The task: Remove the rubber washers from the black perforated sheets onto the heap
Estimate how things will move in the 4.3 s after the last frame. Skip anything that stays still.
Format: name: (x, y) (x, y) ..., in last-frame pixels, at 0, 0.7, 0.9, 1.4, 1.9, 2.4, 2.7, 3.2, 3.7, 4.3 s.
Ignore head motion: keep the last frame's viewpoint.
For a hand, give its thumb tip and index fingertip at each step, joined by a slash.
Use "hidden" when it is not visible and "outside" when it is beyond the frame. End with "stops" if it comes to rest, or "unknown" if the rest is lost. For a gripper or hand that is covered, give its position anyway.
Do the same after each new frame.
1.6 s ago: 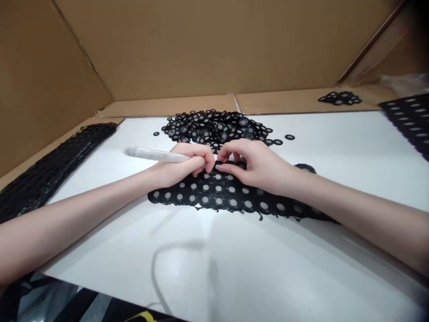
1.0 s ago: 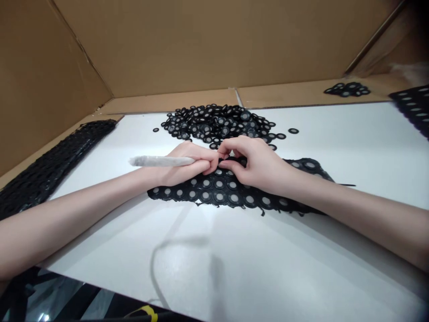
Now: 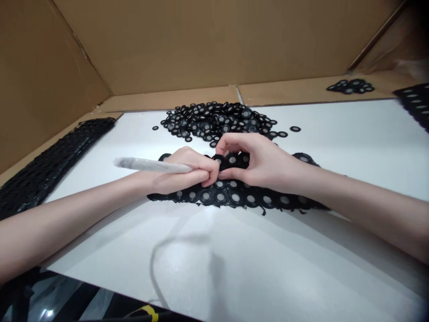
white pen-like tool: (161, 166) (151, 176) (153, 182) (149, 182) (141, 187) (148, 182) (148, 152) (166, 151) (169, 159) (159, 152)
black perforated rubber sheet: (241, 190) (250, 195) (250, 195) (253, 198) (254, 202) (255, 203) (258, 190) (249, 185) stops
left hand: (207, 172)/(201, 189) (204, 182)/(206, 200) (208, 181)/(204, 202) (208, 185)/(204, 207) (206, 194)/(204, 215) (206, 203)/(201, 224) (200, 172)/(203, 188) (201, 154)/(207, 165) (207, 158)/(205, 171) (202, 161)/(205, 176)
right hand: (218, 175)/(221, 161) (222, 188)/(216, 161) (222, 188)/(216, 160) (221, 202)/(213, 164) (222, 202)/(210, 165) (222, 202)/(207, 166) (230, 193)/(217, 160) (223, 156)/(222, 156) (225, 157)/(221, 158) (220, 170)/(222, 156)

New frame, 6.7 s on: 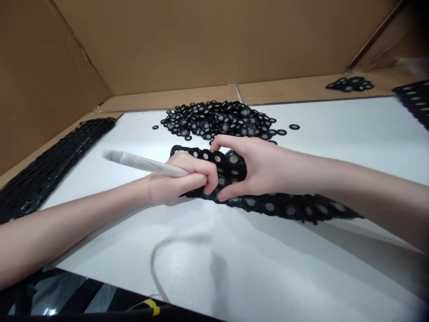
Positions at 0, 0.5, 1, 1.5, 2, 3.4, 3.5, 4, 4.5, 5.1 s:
white pen-like tool: (153, 165) (147, 175) (148, 181) (154, 145) (157, 146) (149, 162) (149, 162) (137, 151) (141, 164) (139, 167)
black perforated rubber sheet: (260, 197) (260, 199) (261, 200) (261, 196) (254, 190) (254, 192) (254, 192) (256, 196) (254, 196) (255, 202)
left hand: (202, 180)/(203, 196) (204, 188)/(203, 207) (205, 197)/(195, 214) (193, 166)/(193, 177) (194, 154)/(199, 166) (193, 168)/(190, 182) (195, 170)/(189, 184) (187, 167)/(189, 180) (189, 178)/(186, 193) (191, 179)/(188, 195)
right hand: (219, 197)/(212, 160) (221, 198)/(208, 159) (223, 196)/(210, 168) (217, 192)/(211, 162) (212, 161)/(215, 160) (210, 173)/(213, 160) (210, 173)/(213, 161) (207, 189)/(207, 161) (209, 187)/(209, 161) (205, 191)/(202, 162)

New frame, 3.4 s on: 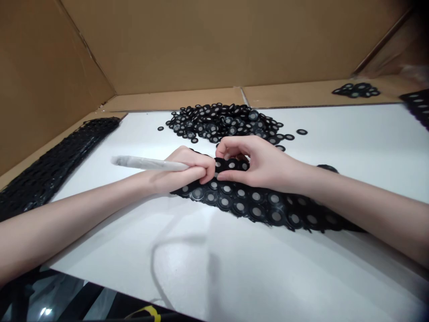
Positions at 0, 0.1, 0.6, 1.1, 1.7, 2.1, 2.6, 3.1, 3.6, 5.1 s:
white pen-like tool: (158, 165) (158, 165) (146, 153) (149, 166) (148, 170) (135, 170) (138, 175) (143, 176) (147, 141) (145, 152)
black perforated rubber sheet: (265, 199) (265, 199) (267, 202) (266, 203) (267, 209) (267, 212) (267, 212) (268, 215) (269, 203) (266, 205)
left hand: (202, 172)/(199, 185) (203, 174)/(197, 188) (196, 171)/(198, 184) (198, 182)/(195, 198) (200, 183)/(197, 200) (195, 187)/(194, 205) (195, 190)/(193, 207) (198, 203)/(186, 218) (190, 156)/(192, 167) (187, 165)/(190, 177)
right hand: (218, 177)/(222, 164) (219, 177)/(222, 165) (216, 194)/(216, 165) (217, 191)/(218, 165) (214, 196)/(211, 166) (212, 202)/(211, 166) (212, 202)/(212, 166) (212, 204)/(208, 170) (209, 165)/(214, 164) (204, 175)/(208, 161)

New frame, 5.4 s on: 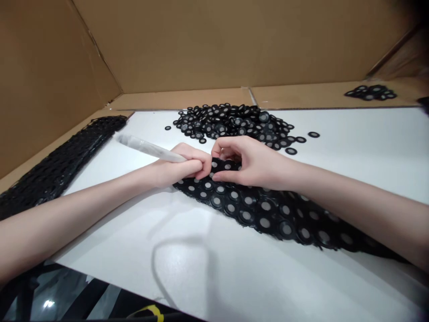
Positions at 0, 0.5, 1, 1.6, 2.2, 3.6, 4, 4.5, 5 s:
white pen-like tool: (158, 152) (157, 155) (142, 162) (145, 156) (146, 160) (139, 167) (143, 171) (139, 148) (146, 160)
black perforated rubber sheet: (278, 209) (281, 208) (270, 207) (268, 205) (268, 206) (263, 212) stops
left hand: (198, 169)/(194, 182) (196, 170)/(196, 183) (187, 179)/(190, 193) (189, 177)/(189, 189) (191, 183)/(182, 198) (191, 190)/(182, 203) (190, 202)/(178, 214) (183, 161)/(186, 170) (190, 164)/(188, 177)
right hand: (214, 178)/(218, 164) (212, 182)/(212, 162) (207, 188)/(194, 155) (208, 188)/(193, 156) (208, 188)/(192, 159) (206, 203)/(197, 168) (205, 203)/(199, 171) (201, 167)/(206, 171) (204, 172)/(212, 175)

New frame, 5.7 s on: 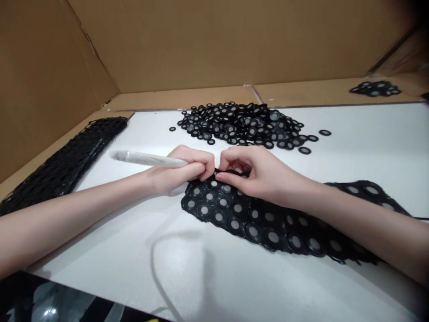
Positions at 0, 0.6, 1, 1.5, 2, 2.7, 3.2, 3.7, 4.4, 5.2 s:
white pen-like tool: (157, 161) (161, 166) (149, 151) (150, 167) (152, 175) (140, 185) (143, 184) (126, 188) (141, 183) (142, 156)
black perforated rubber sheet: (287, 222) (289, 222) (288, 222) (290, 222) (291, 223) (294, 226) (296, 227) (296, 228) (299, 231) (283, 222)
left hand: (202, 169)/(199, 181) (205, 175)/(197, 187) (196, 170)/(198, 181) (199, 181)/(200, 195) (203, 184)/(198, 201) (199, 191)/(196, 211) (201, 197)/(193, 217) (197, 191)/(192, 213) (197, 206)/(187, 224) (183, 165)/(186, 175)
right hand: (218, 177)/(228, 179) (218, 177)/(226, 181) (216, 183)/(224, 181) (215, 190)/(232, 186) (215, 197)/(229, 191) (218, 205)/(233, 196) (217, 205)/(236, 192) (215, 205)/(239, 194) (219, 211)/(235, 200) (202, 171)/(204, 171)

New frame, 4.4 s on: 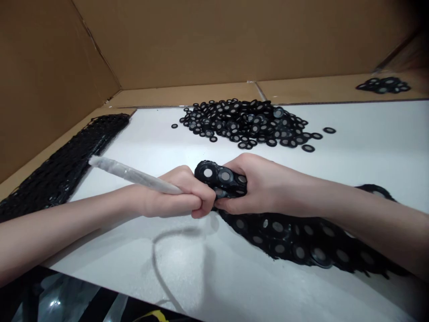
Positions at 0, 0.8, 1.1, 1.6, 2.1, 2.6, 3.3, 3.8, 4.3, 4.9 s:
white pen-like tool: (144, 180) (145, 153) (143, 154) (143, 150) (143, 150) (125, 154) (135, 166) (119, 161) (133, 160) (125, 176)
black perforated rubber sheet: (300, 228) (285, 219) (284, 220) (286, 221) stops
left hand: (199, 202)/(189, 221) (185, 162)/(187, 173) (186, 163)/(183, 174) (185, 165)/(178, 175) (185, 167)/(181, 178) (177, 169)/(175, 181) (186, 176)/(177, 190) (177, 171)/(177, 184) (182, 180)/(174, 193) (179, 174)/(179, 189)
right hand: (221, 208)/(237, 197) (204, 169)/(205, 168) (205, 170)/(210, 169) (207, 174)/(210, 173) (203, 175)/(208, 173) (199, 179)/(216, 178) (201, 179)/(222, 174) (197, 186)/(218, 182) (199, 187)/(218, 183) (196, 195)/(212, 187)

